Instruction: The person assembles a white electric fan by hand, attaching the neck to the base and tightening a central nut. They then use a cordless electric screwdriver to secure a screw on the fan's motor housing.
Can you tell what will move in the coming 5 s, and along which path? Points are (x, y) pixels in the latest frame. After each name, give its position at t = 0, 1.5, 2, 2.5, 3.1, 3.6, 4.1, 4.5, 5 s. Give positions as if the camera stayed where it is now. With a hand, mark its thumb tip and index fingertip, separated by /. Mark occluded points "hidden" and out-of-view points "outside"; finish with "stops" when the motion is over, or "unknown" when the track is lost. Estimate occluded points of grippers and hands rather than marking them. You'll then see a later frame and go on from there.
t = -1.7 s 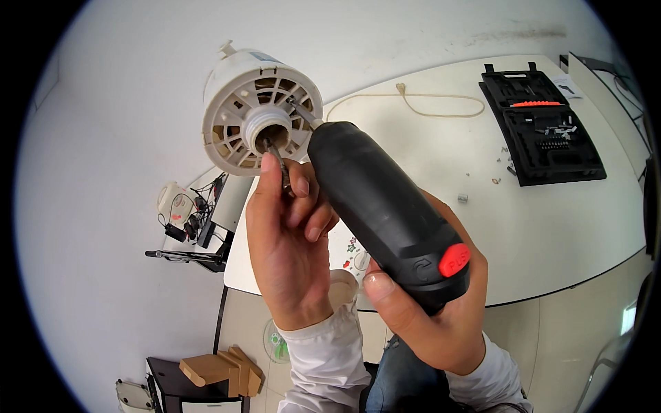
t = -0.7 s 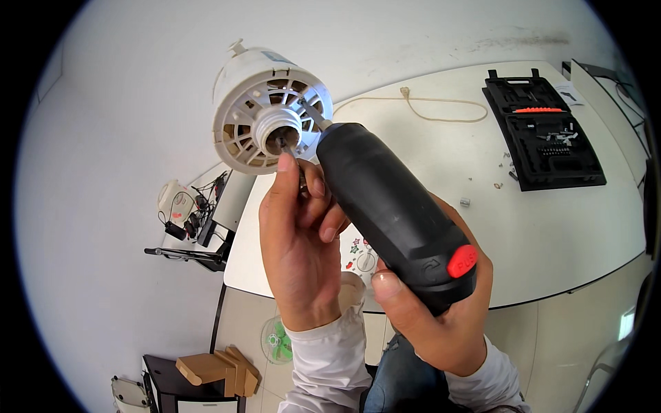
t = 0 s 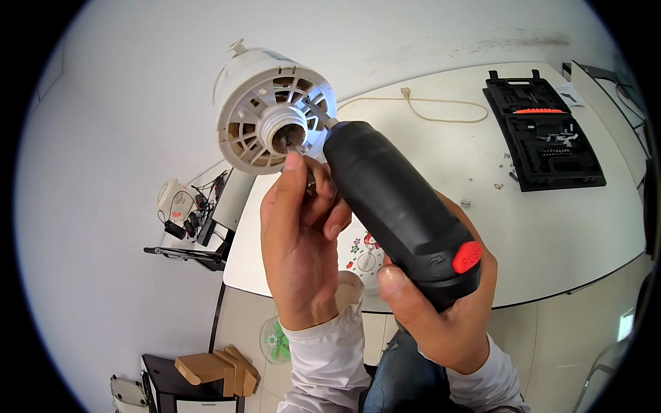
black cordless electric screwdriver: (399, 205) (399, 206) (403, 202) (403, 199) (403, 192) (417, 184) (421, 177) stops
white electric fan without blades: (275, 112) (270, 114) (270, 113) (269, 114) (265, 112) (261, 117) stops
left hand: (273, 154)/(316, 193) (286, 147)/(324, 191) (298, 144)/(328, 198) (299, 142)/(328, 196) (290, 139)/(317, 193) (302, 141)/(329, 191) (419, 245)/(352, 152) (426, 246)/(357, 160) (410, 215)/(358, 159)
right hand: (385, 273)/(402, 191) (381, 277)/(401, 194) (394, 259)/(403, 188) (387, 258)/(404, 188) (386, 257)/(402, 184) (415, 226)/(412, 196) (449, 188)/(420, 190) (440, 205)/(439, 176) (431, 205)/(458, 175)

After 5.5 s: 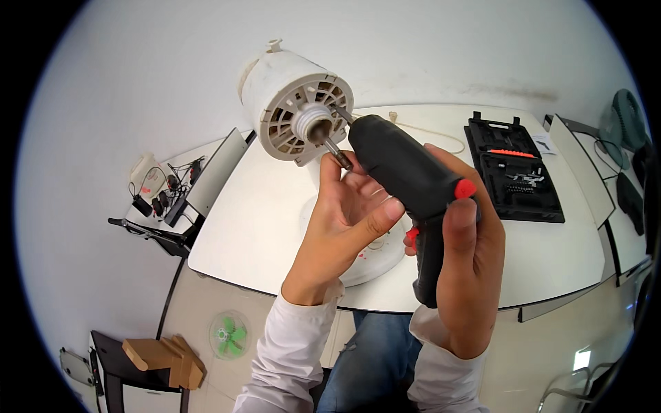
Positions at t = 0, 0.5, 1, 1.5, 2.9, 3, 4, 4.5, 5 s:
black cordless electric screwdriver: (409, 176) (405, 174) (403, 178) (399, 184) (376, 183) (377, 184) (375, 182) (382, 184) (352, 203)
white electric fan without blades: (299, 107) (303, 104) (301, 107) (300, 109) (282, 105) (285, 104) (279, 105) (281, 105) (286, 105)
left hand: (401, 201)/(365, 155) (331, 145)/(359, 168) (334, 143)/(355, 178) (337, 148)/(349, 184) (315, 143)/(324, 178) (315, 143)/(323, 178) (311, 148)/(318, 182) (303, 149)/(316, 184) (269, 147)/(285, 191)
right hand: (454, 190)/(427, 168) (437, 195)/(424, 163) (420, 209)/(423, 166) (400, 226)/(423, 160) (368, 233)/(396, 153) (369, 234)/(396, 154) (369, 232)/(395, 151) (374, 232)/(406, 159) (344, 261)/(387, 179)

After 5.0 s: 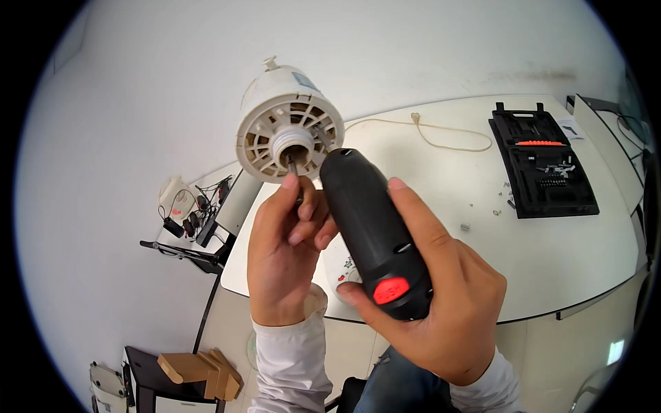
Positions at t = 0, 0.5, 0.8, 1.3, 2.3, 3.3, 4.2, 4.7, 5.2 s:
black cordless electric screwdriver: (370, 227) (365, 238) (361, 237) (379, 239) (486, 295) (489, 267) stops
white electric fan without blades: (288, 126) (293, 129) (289, 133) (286, 134) (290, 159) (290, 172) (282, 119) (265, 111) (263, 108)
left hand: (277, 173)/(298, 219) (290, 179)/(312, 222) (294, 180)/(322, 215) (301, 182)/(318, 228) (298, 220)/(315, 259) (334, 258)/(326, 257) (290, 181)/(174, 119) (299, 171)/(243, 91) (300, 138)/(268, 82)
right hand: (366, 288)/(406, 198) (355, 289)/(386, 203) (353, 289)/(380, 204) (364, 315)/(422, 206) (481, 325)/(498, 278) (504, 297)/(492, 268) (507, 197)/(503, 188) (505, 196)/(505, 194) (418, 156)/(417, 146)

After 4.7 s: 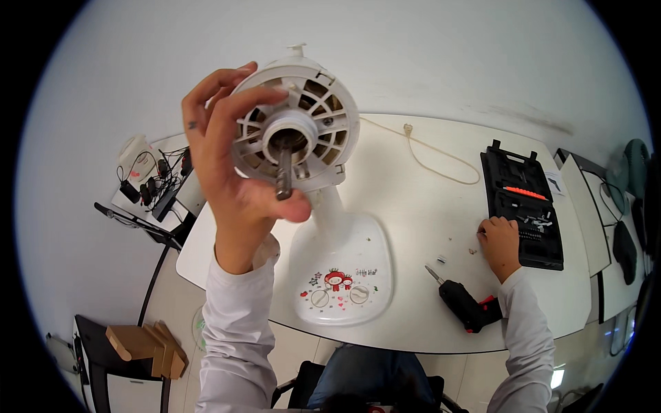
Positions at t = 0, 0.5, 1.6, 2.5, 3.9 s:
white electric fan without blades: (294, 124) (287, 116) (299, 122) (301, 118) (316, 114)
small metal screw: hidden (422, 201) (346, 145) (327, 155) (321, 161)
left hand: (333, 226)/(261, 79) (339, 180)/(299, 77) (281, 142)/(241, 82) (284, 155)/(238, 114) (324, 169)/(303, 138)
right hand: (482, 233)/(483, 232) (435, 204)/(437, 193) (349, 155)/(355, 142) (334, 167)/(339, 157) (324, 172)/(332, 163)

